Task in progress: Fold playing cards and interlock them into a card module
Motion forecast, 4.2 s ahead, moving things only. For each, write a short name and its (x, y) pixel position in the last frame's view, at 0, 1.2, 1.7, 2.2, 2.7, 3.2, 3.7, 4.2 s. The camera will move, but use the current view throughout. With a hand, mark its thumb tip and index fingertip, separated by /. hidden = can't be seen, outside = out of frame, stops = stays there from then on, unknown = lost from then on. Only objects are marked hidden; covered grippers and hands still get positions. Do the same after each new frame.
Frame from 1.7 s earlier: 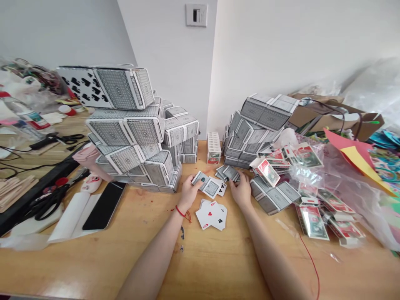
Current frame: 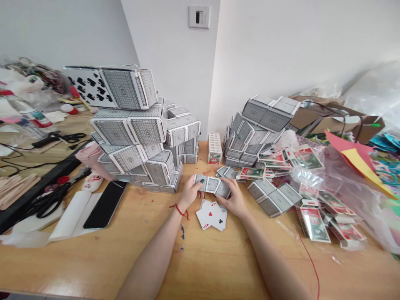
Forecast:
interlocked playing card module: (206, 184) (208, 187) (208, 187) (206, 181) (199, 176) (199, 178) (202, 180) (203, 182)
folded grey-backed playing card: (223, 189) (219, 192) (218, 191) (219, 179) (209, 169) (209, 171) (209, 173) (210, 174)
clubs playing card: (222, 189) (222, 189) (222, 189) (222, 189) (221, 186) (233, 182) (222, 186) (221, 186)
left hand: (204, 183)/(203, 182) (208, 183)/(206, 187) (207, 183)/(205, 187) (207, 184)/(204, 178) (200, 178)/(198, 175) (201, 180)/(196, 174) (199, 178)/(198, 173) (202, 179)/(200, 176)
right hand: (218, 196)/(220, 180) (214, 200)/(218, 185) (213, 198)/(217, 185) (234, 183)/(232, 177) (221, 189)/(227, 181) (234, 183)/(232, 179) (218, 194)/(223, 184) (217, 192)/(219, 184)

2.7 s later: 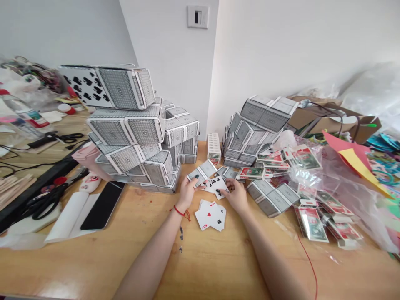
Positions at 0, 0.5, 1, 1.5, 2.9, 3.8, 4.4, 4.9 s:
interlocked playing card module: (198, 176) (198, 179) (200, 180) (202, 182) (203, 191) (206, 193) (203, 191) (204, 190)
clubs playing card: (219, 187) (232, 182) (221, 186) (220, 186) (213, 183) (213, 182) (210, 178) (208, 175)
left hand: (199, 178)/(197, 175) (199, 180)/(195, 174) (198, 178)/(197, 173) (200, 180)/(199, 176) (201, 182)/(201, 173) (207, 184)/(205, 176) (200, 181)/(200, 174) (200, 181)/(198, 175)
right hand: (220, 189)/(225, 182) (232, 183)/(231, 179) (217, 194)/(222, 184) (216, 193)/(218, 184) (222, 186)/(221, 194) (221, 184)/(219, 193) (230, 180)/(236, 169) (230, 181)/(233, 177)

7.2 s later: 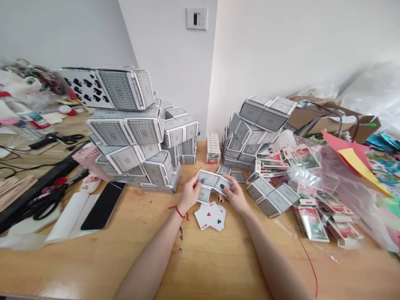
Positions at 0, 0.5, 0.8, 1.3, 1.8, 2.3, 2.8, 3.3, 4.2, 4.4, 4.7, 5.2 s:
interlocked playing card module: (204, 193) (205, 194) (205, 195) (205, 196) (206, 196) (206, 196) (203, 186) (202, 185) (200, 181) stops
clubs playing card: (208, 178) (208, 180) (210, 181) (210, 183) (210, 182) (209, 182) (196, 173) (195, 173) hidden hidden hidden hidden
folded grey-backed playing card: (223, 186) (223, 187) (224, 187) (222, 188) (221, 187) (220, 187) (209, 168) (207, 166) hidden hidden hidden hidden
spades playing card: hidden hidden hidden hidden hidden hidden (216, 185) (217, 183) (226, 179) (222, 180) (221, 183) (222, 184)
left hand: (202, 183)/(200, 170) (202, 184)/(200, 172) (203, 184)/(202, 173) (204, 186)/(204, 173) (205, 184)/(206, 173) (206, 185)/(206, 177) (197, 179)/(192, 173) (197, 180)/(191, 170) (194, 179)/(192, 170) (195, 179)/(192, 171) (194, 179)/(193, 172) (195, 179)/(194, 174)
right hand: (223, 187)/(222, 177) (223, 187)/(222, 179) (224, 186)/(222, 181) (222, 186)/(220, 182) (221, 186)/(219, 181) (219, 187)/(219, 178) (217, 193)/(218, 180) (222, 191)/(225, 176) (230, 182)/(228, 175) (227, 185)/(222, 177) (221, 190)/(222, 176) (219, 191)/(222, 176)

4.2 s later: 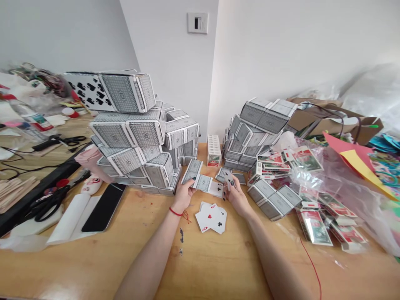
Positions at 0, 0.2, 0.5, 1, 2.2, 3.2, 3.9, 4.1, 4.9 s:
interlocked playing card module: (201, 182) (202, 182) (202, 182) (202, 182) (204, 184) (206, 185) (210, 192) (210, 189) (207, 189)
spades playing card: (227, 181) (223, 182) (222, 185) (223, 186) (220, 189) (221, 192) (227, 187) (226, 185) (224, 189)
left hand: (195, 180)/(193, 172) (195, 181)/(193, 173) (195, 180)/(194, 174) (196, 181)/(195, 176) (197, 181)/(195, 175) (201, 183)/(201, 177) stops
right hand: (231, 184)/(229, 176) (228, 187)/(223, 178) (222, 192)/(223, 178) (221, 193)/(224, 178) (218, 198)/(219, 182) (219, 199)/(219, 184) (228, 189)/(230, 188) (228, 187)/(228, 185) (224, 191)/(227, 194)

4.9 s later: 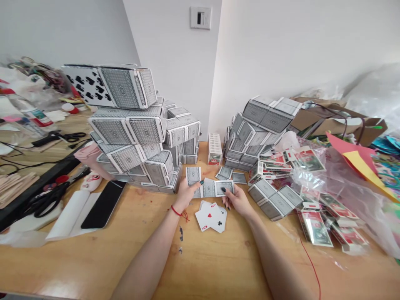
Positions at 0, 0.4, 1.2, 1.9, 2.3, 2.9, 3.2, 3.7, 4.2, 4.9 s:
left hand: (202, 183)/(199, 175) (202, 183)/(199, 177) (203, 184)/(201, 177) (206, 186)/(200, 177) (205, 186)/(199, 175) (206, 187)/(199, 176) (206, 187)/(198, 176) (205, 187)/(206, 184) (193, 177)/(197, 170) (209, 188)/(203, 181)
right hand: (225, 190)/(227, 193) (224, 190)/(226, 194) (220, 190)/(221, 192) (223, 188)/(222, 191) (221, 188)/(221, 191) (219, 191)/(220, 192) (218, 192)/(220, 192) (229, 185)/(224, 184) (227, 186)/(226, 178) (223, 185)/(221, 185)

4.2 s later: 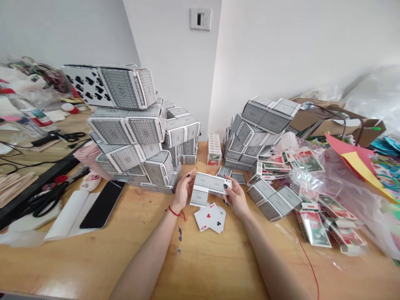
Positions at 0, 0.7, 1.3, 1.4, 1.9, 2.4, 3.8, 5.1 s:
left hand: (192, 178)/(196, 170) (208, 188)/(202, 181) (204, 185)/(201, 180) (204, 186)/(200, 181) (205, 186)/(200, 181) (204, 187)/(198, 174) (204, 188)/(201, 180) (208, 190)/(199, 180)
right hand: (226, 187)/(225, 179) (223, 186)/(220, 185) (224, 184)/(223, 189) (223, 184)/(222, 188) (222, 186)/(222, 189) (227, 184)/(224, 189) (220, 187)/(219, 187) (220, 189)/(220, 191)

